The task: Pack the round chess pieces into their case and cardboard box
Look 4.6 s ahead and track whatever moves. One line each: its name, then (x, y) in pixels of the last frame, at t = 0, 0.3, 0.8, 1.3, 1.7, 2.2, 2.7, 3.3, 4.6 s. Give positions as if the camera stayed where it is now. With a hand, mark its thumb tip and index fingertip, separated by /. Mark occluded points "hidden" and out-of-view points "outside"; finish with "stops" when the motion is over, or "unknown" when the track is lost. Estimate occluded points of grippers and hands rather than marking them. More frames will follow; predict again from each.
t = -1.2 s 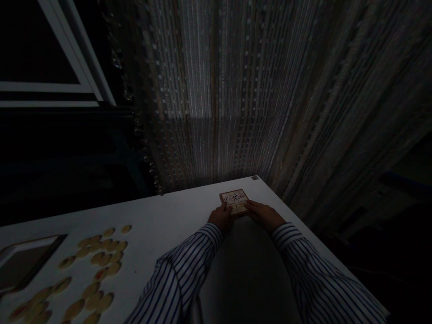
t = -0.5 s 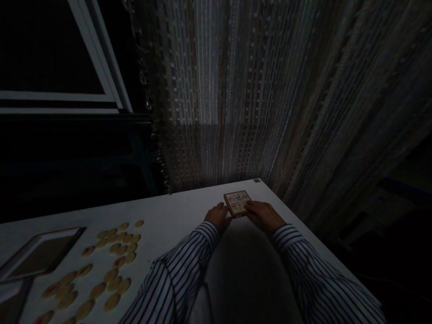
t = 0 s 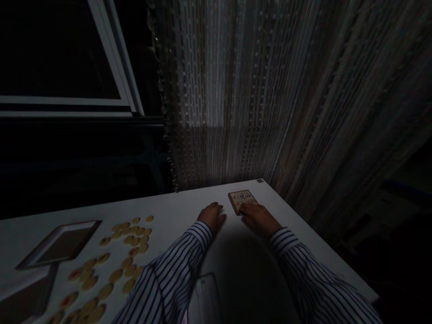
left hand: (225, 215)/(223, 207) (217, 215)/(215, 208) (201, 217)/(200, 210) (178, 226)/(179, 219) (161, 243)/(162, 233) (149, 270)/(149, 251) (144, 280)/(145, 259) (129, 285)/(124, 267) outside/(31, 311)
right hand: (245, 219)/(239, 210) (237, 222)/(232, 212) (222, 226)/(216, 216) (204, 236)/(198, 225) (192, 241)/(188, 230) (177, 251)/(174, 240) (179, 257)/(174, 246) (173, 255)/(169, 246) (128, 262)/(129, 259)

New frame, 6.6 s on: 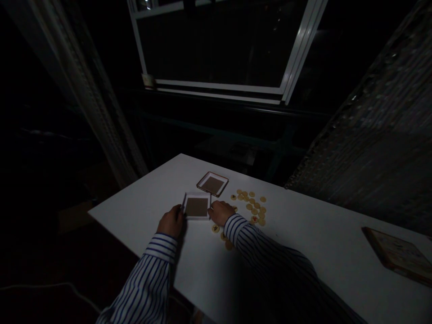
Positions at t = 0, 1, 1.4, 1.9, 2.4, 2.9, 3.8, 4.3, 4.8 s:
white box tray with brown bottom: (196, 206) (200, 201) (205, 196) (213, 193) (226, 193) (238, 194) (261, 200) (275, 205) (286, 210)
left hand: (182, 211)/(181, 206) (185, 206)/(182, 199) (191, 205)/(186, 196) (200, 203)/(195, 195) (212, 204)/(206, 194) (223, 204)/(220, 194) (245, 209)/(241, 198) (257, 212)/(254, 202) (270, 218)/(265, 207)
right hand: (209, 209)/(212, 211) (215, 205)/(213, 204) (222, 201)/(219, 197) (231, 198)/(228, 194) (244, 200)/(241, 194) (258, 202)/(255, 196) (283, 212)/(278, 204) (298, 219)/(294, 210) (310, 226)/(305, 216)

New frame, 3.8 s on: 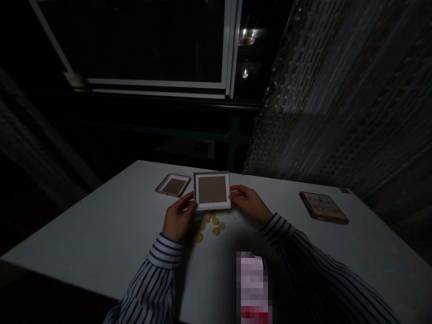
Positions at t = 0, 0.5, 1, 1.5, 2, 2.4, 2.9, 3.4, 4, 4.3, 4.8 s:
white box tray with brown bottom: (212, 191) (225, 192) (234, 194) (242, 199) (250, 202) (255, 204) (257, 207) (258, 209) (258, 210) stops
left hand: (196, 202)/(194, 193) (208, 203)/(207, 194) (220, 205)/(217, 195) (226, 208)/(224, 199) (234, 211)/(231, 202) (241, 212)/(238, 204) (243, 216)/(241, 207) (245, 219)/(242, 209) (245, 221)/(245, 212) (245, 223)/(245, 214) (244, 225)/(243, 216)
right hand: (231, 197)/(228, 190) (244, 199)/(241, 192) (253, 203)/(251, 195) (261, 208)/(259, 200) (268, 213)/(266, 205) (275, 218)/(271, 208) (277, 220)/(273, 209) (277, 222)/(274, 213) (278, 225)/(274, 214) (277, 226)/(273, 215) (276, 229)/(270, 217)

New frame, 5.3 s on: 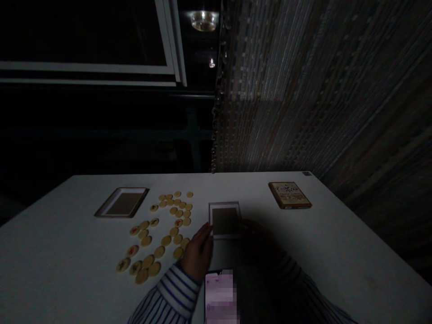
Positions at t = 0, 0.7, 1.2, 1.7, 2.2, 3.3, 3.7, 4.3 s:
right hand: (244, 232)/(237, 223) (245, 230)/(238, 224) (246, 231)/(241, 225) (245, 232)/(240, 225) (247, 233)/(242, 225) (247, 234)/(242, 226) (250, 231)/(247, 222) (250, 229)/(245, 223)

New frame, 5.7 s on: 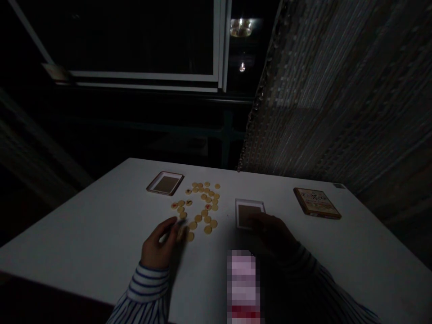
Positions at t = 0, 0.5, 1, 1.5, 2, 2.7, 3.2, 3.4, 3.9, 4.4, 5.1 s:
round wooden chess piece with black character: (176, 233) (176, 233) (176, 233) (176, 233) (176, 233) (176, 233) (173, 232) (174, 231) (181, 226) (195, 221) (217, 215)
left hand: (178, 227)/(176, 220) (168, 235)/(168, 225) (171, 234)/(171, 225) (171, 238)/(171, 228) (173, 240)/(173, 227) (174, 237)/(174, 228) (173, 237)/(174, 229) (173, 237)/(173, 228) (180, 232)/(179, 222) (195, 226)/(195, 219) (215, 218)/(215, 213)
right hand: (253, 221)/(247, 221) (224, 229)/(221, 224) (206, 228)/(205, 224) (191, 225)/(189, 225) (183, 230)/(180, 228) (179, 232)/(176, 231) (176, 229)/(175, 230) (176, 227)/(175, 228) (184, 223)/(180, 224) (199, 218)/(196, 218) (222, 214)/(217, 212)

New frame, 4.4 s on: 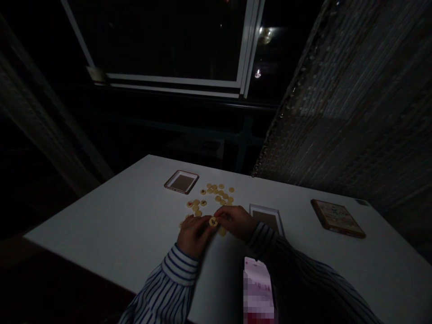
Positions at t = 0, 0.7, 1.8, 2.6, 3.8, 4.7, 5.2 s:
round wooden chess piece with black character: (213, 221) (234, 218) (254, 216) (259, 221) hidden hidden hidden
left hand: (213, 227)/(213, 219) (234, 221)/(233, 216) (255, 215)/(256, 211) (259, 219)/(260, 215) (254, 225)/(257, 221) stops
right hand: (218, 219)/(214, 219) (240, 217)/(235, 216) (260, 215)/(258, 215) (263, 219)/(256, 220) (280, 229)/(274, 222) (281, 235)/(279, 235) (281, 234)/(278, 233)

